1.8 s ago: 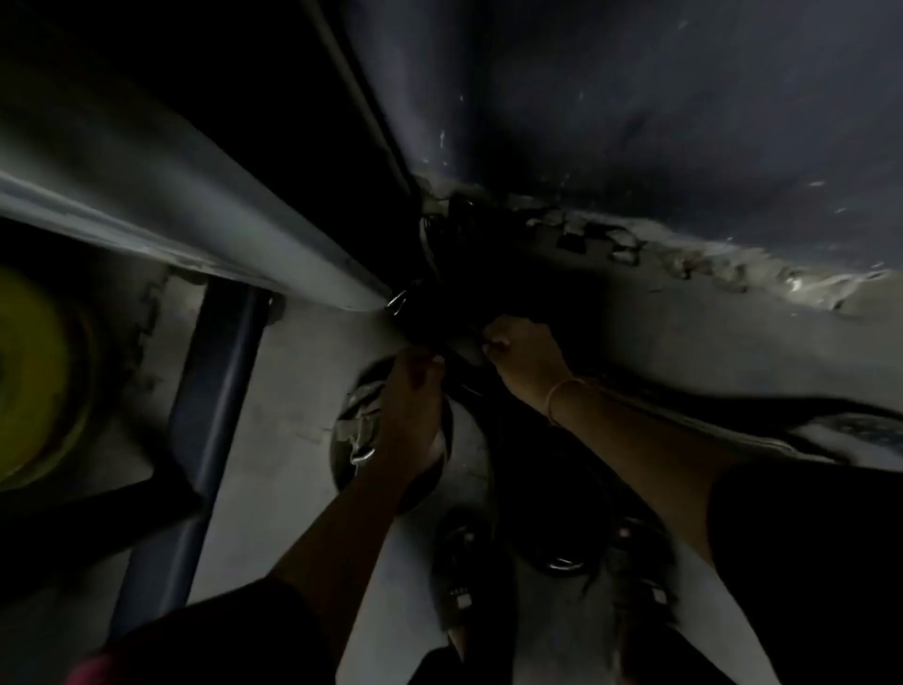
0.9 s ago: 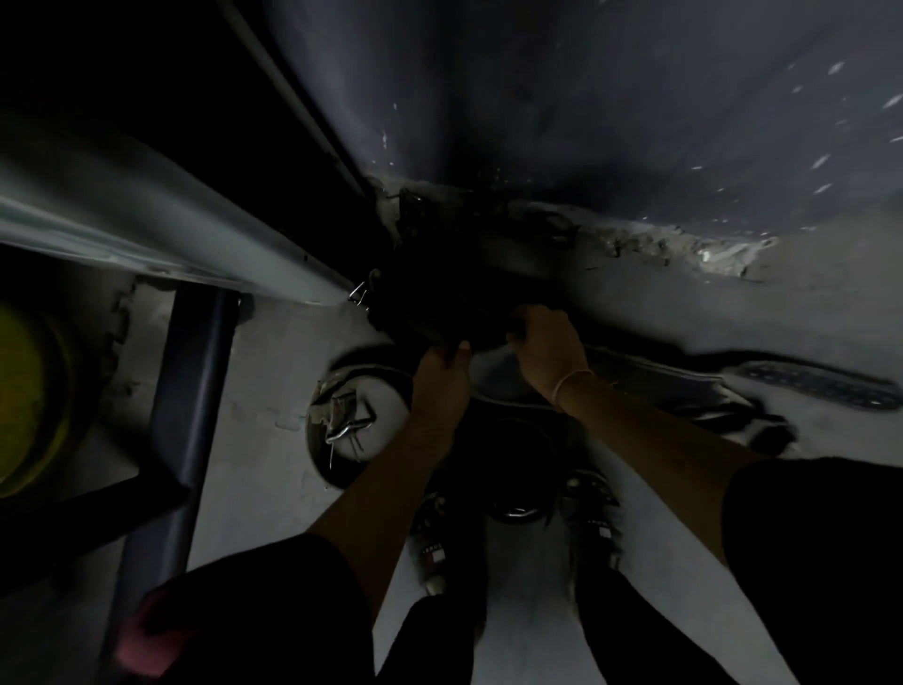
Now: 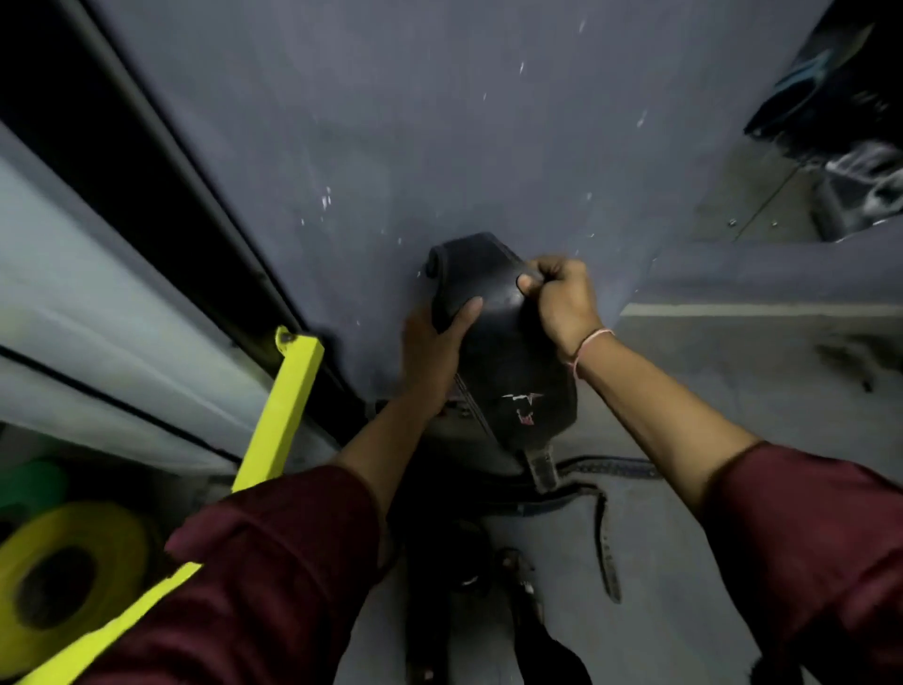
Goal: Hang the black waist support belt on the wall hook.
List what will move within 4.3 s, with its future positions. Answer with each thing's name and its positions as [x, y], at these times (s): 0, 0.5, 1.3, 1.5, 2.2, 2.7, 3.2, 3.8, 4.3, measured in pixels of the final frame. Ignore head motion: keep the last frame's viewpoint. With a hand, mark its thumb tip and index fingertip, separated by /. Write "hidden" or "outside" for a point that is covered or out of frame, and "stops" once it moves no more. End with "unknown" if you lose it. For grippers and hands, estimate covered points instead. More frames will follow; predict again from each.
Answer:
black leather belt with red and white logo: [522, 403] [589, 313] outside [832, 61] outside hidden hidden hidden hidden
left hand: [478, 297]/[468, 296] outside unknown
right hand: [523, 284]/[514, 290] outside unknown

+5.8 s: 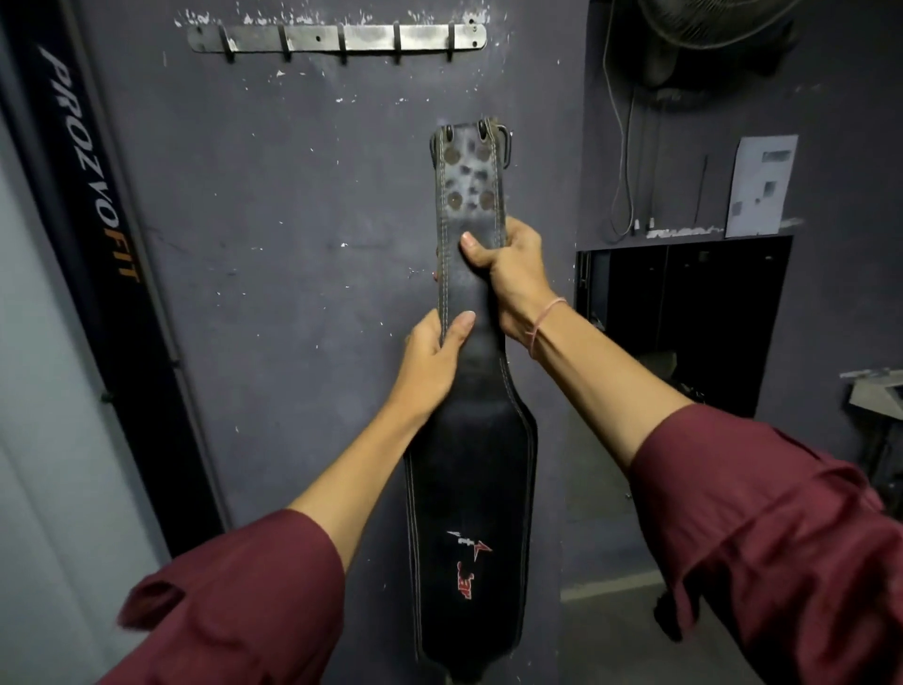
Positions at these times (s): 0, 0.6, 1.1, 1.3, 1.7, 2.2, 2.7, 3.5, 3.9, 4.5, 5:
black leather belt with red and white logo: [470, 558] [502, 556] [455, 550] [431, 560] [422, 582] [456, 564] [470, 558] [402, 526] [433, 397] [468, 262] [462, 273]
left hand: [472, 310]/[474, 312] [476, 304]/[479, 316] [443, 265]/[433, 302] [442, 296]/[434, 323] [431, 310]/[437, 301] [386, 190]/[413, 215] [421, 205]/[452, 205] [363, 203]/[388, 230] [397, 143]/[409, 180] [418, 7]/[422, 41] [428, 35]/[431, 69]
right hand: [457, 249]/[459, 246] [464, 249]/[466, 238] [465, 407]/[464, 394] [461, 406]/[449, 405] [444, 227]/[433, 245] [428, 273]/[428, 264] [467, 263]/[467, 258] [427, 211]/[416, 242] [449, 162]/[438, 186] [468, 14]/[467, 38] [475, 46]/[481, 73]

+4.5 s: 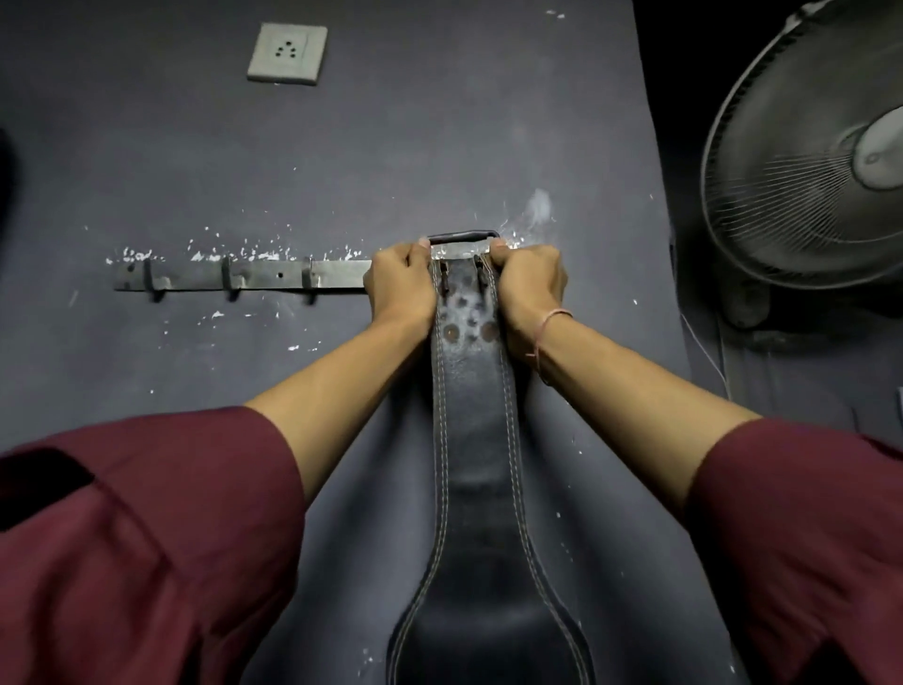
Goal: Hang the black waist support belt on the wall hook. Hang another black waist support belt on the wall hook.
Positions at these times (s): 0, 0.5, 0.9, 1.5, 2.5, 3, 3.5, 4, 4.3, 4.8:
black leather belt with red and white logo: [488, 668] outside outside outside stops
left hand: [420, 238]/[420, 275] [434, 269]/[437, 309] [433, 366]/[434, 391] outside unknown
right hand: [492, 244]/[492, 272] [506, 281]/[513, 315] [492, 368]/[495, 389] outside unknown

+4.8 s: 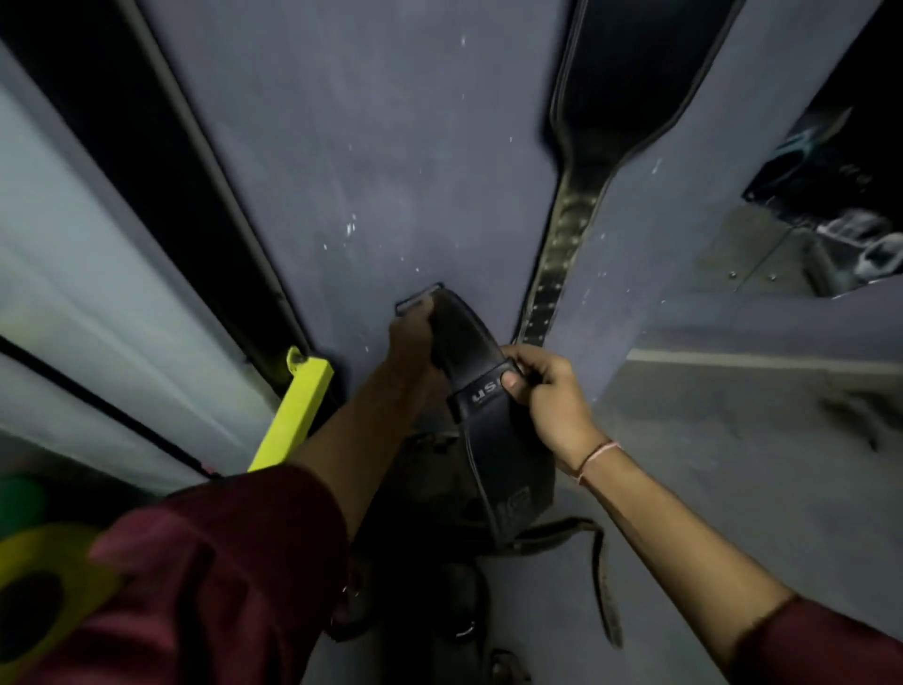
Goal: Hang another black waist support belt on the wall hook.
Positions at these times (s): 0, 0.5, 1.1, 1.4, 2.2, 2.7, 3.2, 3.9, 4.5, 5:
black USI belt with silver rivets: [511, 487] [448, 389] [489, 225] [533, 194] outside outside outside outside outside outside
left hand: [433, 290]/[452, 309] outside unknown
right hand: [508, 378]/[488, 361] outside unknown

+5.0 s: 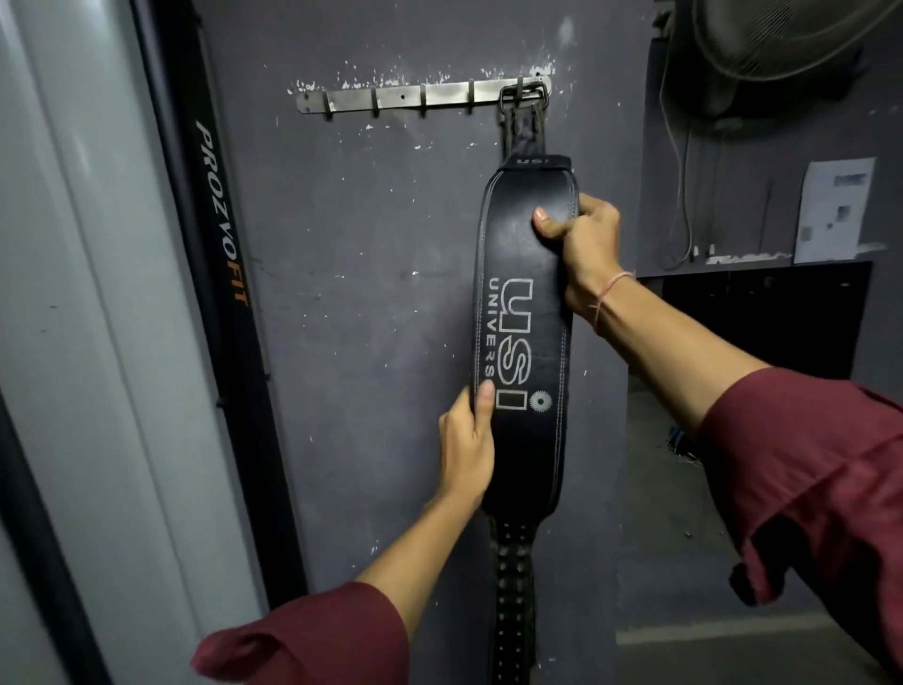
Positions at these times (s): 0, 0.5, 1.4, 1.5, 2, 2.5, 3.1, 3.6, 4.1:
black USI belt with silver rivets: [519, 342] [506, 402] [512, 512] [505, 525] [523, 571] [519, 575] [459, 558] [493, 555] [496, 444]
left hand: [486, 381]/[503, 387] [449, 219]/[509, 266] [518, 293]/[513, 288] [513, 303]/[507, 307] [417, 188]/[468, 217] [412, 213]/[437, 233] [427, 224]/[438, 217] [416, 216]/[437, 249] [425, 168]/[431, 210]
right hand: [531, 230]/[533, 217] [516, 277]/[525, 257] [510, 226]/[496, 241] [508, 219]/[497, 227] [484, 280]/[492, 248] [474, 344]/[469, 287] [498, 241]/[501, 238] [489, 219]/[484, 219] [487, 175]/[476, 192]

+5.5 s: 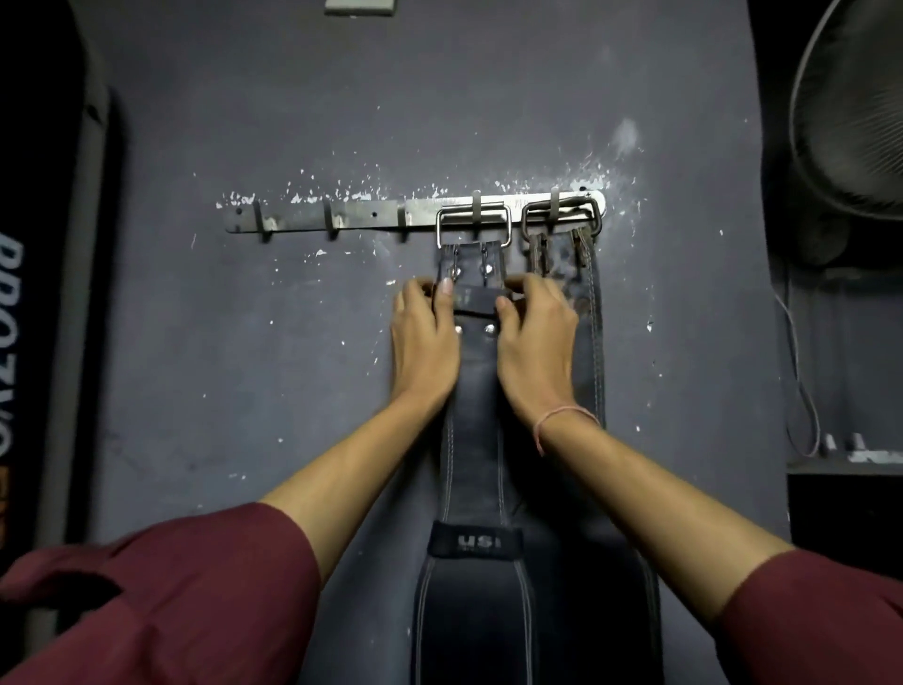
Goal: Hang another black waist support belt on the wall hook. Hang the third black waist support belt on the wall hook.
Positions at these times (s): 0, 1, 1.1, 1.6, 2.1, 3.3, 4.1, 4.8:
black USI belt with silver rivets: [474, 661] outside stops
left hand: [445, 283]/[443, 297] outside outside unknown
right hand: [504, 301]/[511, 276] outside outside unknown

